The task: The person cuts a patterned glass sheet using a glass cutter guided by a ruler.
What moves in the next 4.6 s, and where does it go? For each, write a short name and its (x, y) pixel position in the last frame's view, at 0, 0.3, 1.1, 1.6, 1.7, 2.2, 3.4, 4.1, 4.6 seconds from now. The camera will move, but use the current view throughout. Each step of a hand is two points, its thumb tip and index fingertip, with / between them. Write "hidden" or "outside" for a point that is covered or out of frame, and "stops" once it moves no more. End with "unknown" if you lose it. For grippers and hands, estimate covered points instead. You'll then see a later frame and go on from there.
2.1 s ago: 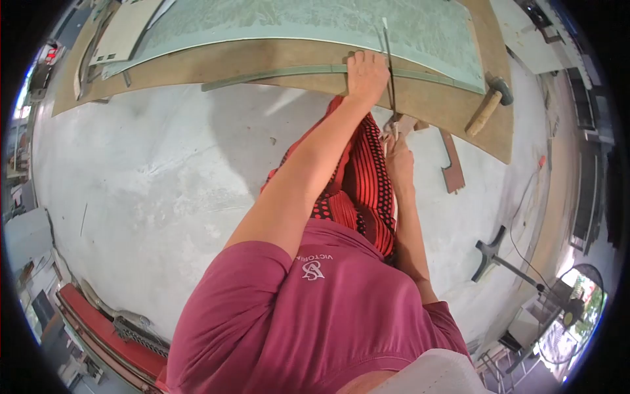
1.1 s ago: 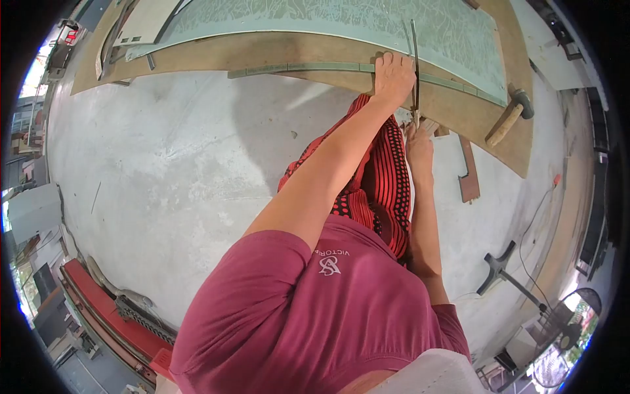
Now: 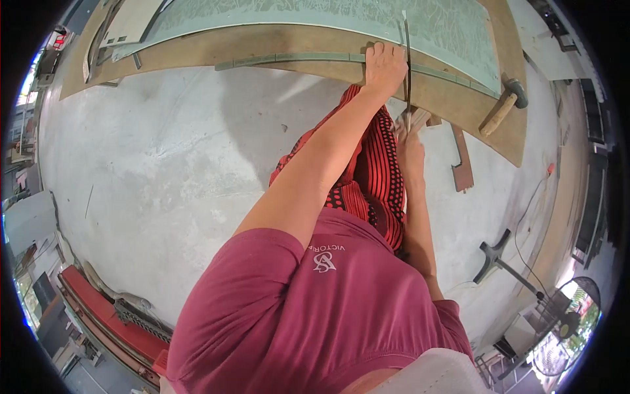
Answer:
thin saw blade with cloth-wrapped handle: (409, 77) (409, 68) (409, 100) (410, 98) (410, 87) (409, 87) (409, 70) (410, 100) (410, 101)
right hand: (402, 127)/(406, 128) (405, 114)/(409, 118) (401, 148)/(404, 146) (401, 145)/(405, 144) (404, 138)/(407, 138) (403, 136)/(406, 140) (403, 121)/(407, 125) (402, 147)/(405, 149) (403, 149)/(405, 153)

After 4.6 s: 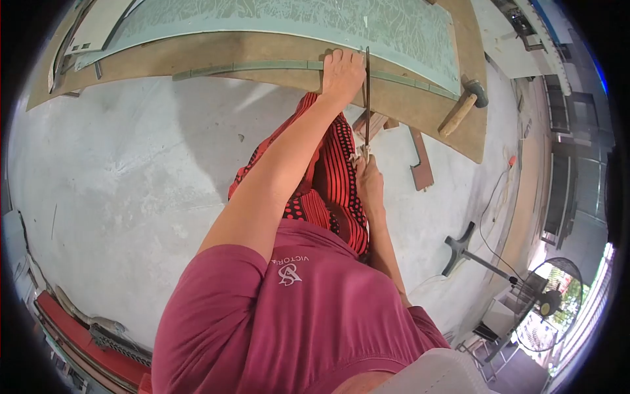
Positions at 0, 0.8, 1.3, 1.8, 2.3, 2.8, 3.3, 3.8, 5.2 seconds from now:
thin saw blade with cloth-wrapped handle: (368, 106) (367, 77) (368, 75) (367, 76) (367, 76) (368, 75) (380, 75) (389, 86) (366, 95)
long narrow green strip: (307, 65) (308, 65) (307, 64) (307, 65) (308, 65) (308, 65) (315, 65) (277, 53) (288, 54)
left hand: (360, 65)/(356, 63) (361, 64)/(356, 62) (362, 65)/(356, 62) (361, 64)/(357, 63) (360, 64)/(356, 62) (361, 65)/(356, 62) (304, 70)/(302, 51) (242, 54)/(242, 39) (365, 68)/(361, 64)
right hand: (361, 155)/(363, 158) (361, 125)/(366, 127) (362, 125)/(365, 127) (362, 129)/(364, 131) (362, 128)/(365, 130) (362, 122)/(363, 128) (370, 122)/(368, 128) (376, 137)/(377, 136) (352, 138)/(358, 140)

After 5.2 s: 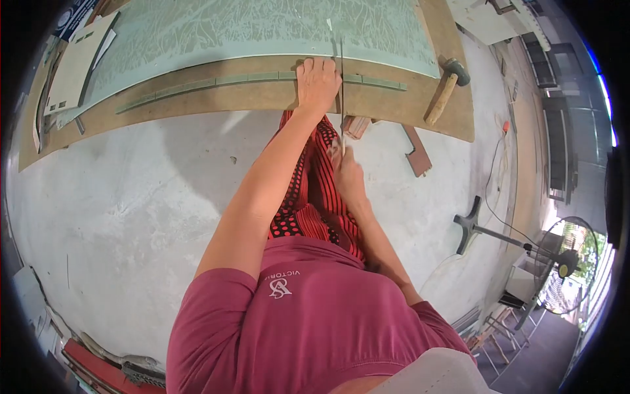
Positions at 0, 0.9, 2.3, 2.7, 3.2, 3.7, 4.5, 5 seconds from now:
thin saw blade with cloth-wrapped handle: (343, 100) (343, 114) (343, 110) (341, 85) (341, 88) (342, 92) (340, 78) (340, 79)
right hand: (337, 147)/(343, 148) (339, 162)/(343, 162) (342, 157)/(346, 157) (342, 139)/(349, 139) (341, 141)/(348, 140) (342, 145)/(346, 143) (344, 131)/(349, 132) (343, 136)/(349, 135)

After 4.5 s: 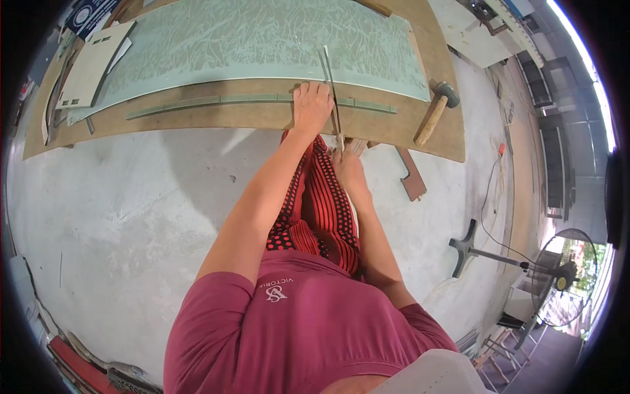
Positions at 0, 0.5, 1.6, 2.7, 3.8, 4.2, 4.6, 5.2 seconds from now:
thin saw blade with cloth-wrapped handle: (334, 100) (334, 102) (335, 101) (335, 108) (331, 121) (335, 101) (335, 100) (335, 106)
right hand: (336, 150)/(341, 152) (335, 155)/(341, 155) (332, 148)/(338, 149) (332, 155)/(337, 156) (332, 169)/(339, 168) (333, 154)/(339, 155) (334, 151)/(339, 151) (332, 159)/(339, 157)

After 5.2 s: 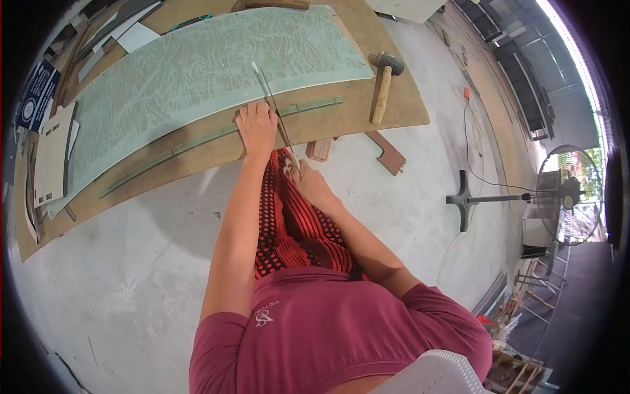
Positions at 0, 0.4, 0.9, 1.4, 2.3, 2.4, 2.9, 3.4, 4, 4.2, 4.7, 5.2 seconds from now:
thin saw blade with cloth-wrapped handle: (280, 118) (278, 115) (278, 113) (277, 112) (280, 118) (280, 118) (304, 118) (303, 120) (304, 130) (299, 119) (298, 117) (303, 138)
long narrow green strip: (211, 137) (212, 136) (212, 136) (214, 136) (213, 137) (212, 136) (209, 136) (209, 135) (240, 130) stops
left hand: (270, 111)/(267, 109) (270, 110)/(267, 109) (271, 110)/(267, 109) (271, 110)/(267, 111) (272, 111)/(268, 109) (272, 111)/(267, 109) (271, 110)/(267, 110) (272, 109)/(267, 109) (293, 104)/(288, 104) stops
right hand: (293, 169)/(301, 165) (292, 163)/(298, 159) (292, 162)/(296, 157) (293, 162)/(298, 158) (296, 163)/(302, 161) (294, 163)/(299, 161) (318, 168)/(321, 171) (315, 171)/(318, 173) (313, 164)/(316, 162) (308, 157)/(314, 157) (308, 158)/(314, 159) (312, 183)/(318, 181)

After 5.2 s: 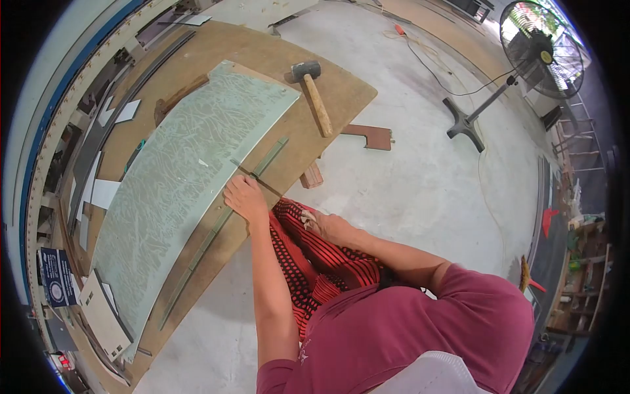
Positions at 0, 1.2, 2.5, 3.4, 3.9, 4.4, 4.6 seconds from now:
thin saw blade with cloth-wrapped handle: (277, 193) (269, 191) (261, 182) (270, 191) (257, 180) (255, 180) (269, 189)
long narrow green strip: (220, 223) (222, 219) (219, 222) (216, 228) (214, 231) stops
right hand: (308, 224)/(313, 218) (298, 221)/(305, 215) (291, 210)/(297, 203) (300, 221)/(309, 216) (288, 208)/(296, 204) (289, 209)/(298, 204) (302, 218)/(311, 215)

